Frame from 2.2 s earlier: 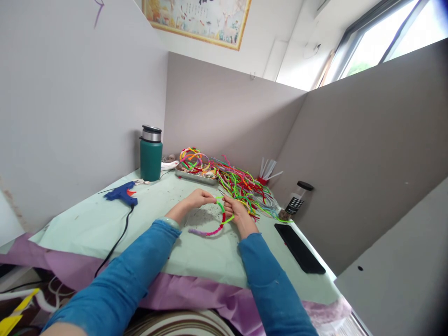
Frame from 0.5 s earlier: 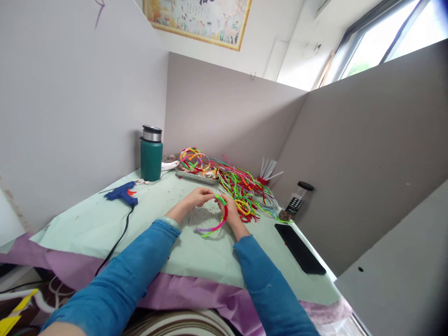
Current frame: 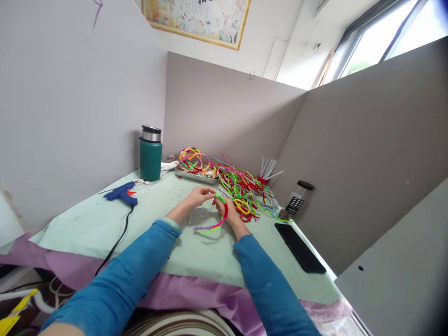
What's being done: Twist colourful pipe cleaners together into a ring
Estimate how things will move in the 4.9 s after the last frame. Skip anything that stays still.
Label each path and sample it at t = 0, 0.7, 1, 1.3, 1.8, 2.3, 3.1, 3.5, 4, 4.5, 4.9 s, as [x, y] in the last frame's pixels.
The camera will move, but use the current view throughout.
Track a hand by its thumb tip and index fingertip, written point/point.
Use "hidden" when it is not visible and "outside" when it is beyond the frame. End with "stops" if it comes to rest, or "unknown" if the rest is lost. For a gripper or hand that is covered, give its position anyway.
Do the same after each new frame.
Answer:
multicoloured pipe cleaner ring: [226, 209] [226, 208] [226, 207] [224, 207] [221, 208] [214, 211] [213, 216] [213, 218] [213, 220] [219, 221] [222, 219]
left hand: [217, 195]/[216, 195] [216, 195]/[213, 197] [215, 194]/[213, 196] [213, 194]/[211, 196] [208, 194]/[207, 195] [206, 193]/[207, 194] [210, 197]/[211, 198] [211, 198]/[211, 200] [213, 197]/[211, 201] [215, 203]/[216, 205] [216, 204]/[215, 207]
right hand: [216, 199]/[212, 204] [215, 201]/[213, 204] [217, 199]/[216, 202] [223, 193]/[224, 202] [222, 194]/[219, 198] [209, 204]/[210, 207] [207, 205]/[207, 204] [208, 205]/[206, 204] [211, 202]/[207, 201] [217, 198]/[213, 198] [218, 197]/[217, 201]

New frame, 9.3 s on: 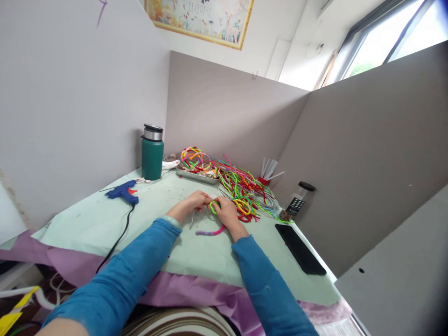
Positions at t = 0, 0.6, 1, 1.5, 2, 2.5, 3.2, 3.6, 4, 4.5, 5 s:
multicoloured pipe cleaner ring: [221, 224] [221, 224] [221, 222] [223, 219] [223, 220] [224, 218] [226, 216] [227, 215] [224, 215] [223, 219] [224, 220]
right hand: [213, 204]/[213, 204] [212, 202]/[214, 205] [214, 200]/[215, 206] [216, 197]/[216, 208] [216, 197]/[216, 208] [219, 196]/[220, 203] unknown

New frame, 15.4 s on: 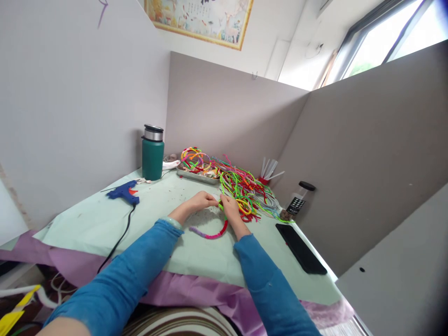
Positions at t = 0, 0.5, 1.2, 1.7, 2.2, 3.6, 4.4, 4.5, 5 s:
right hand: [222, 195]/[223, 205] [220, 198]/[220, 206] [221, 194]/[219, 205] [217, 198]/[217, 202] [215, 200]/[215, 200] [214, 204]/[212, 203] stops

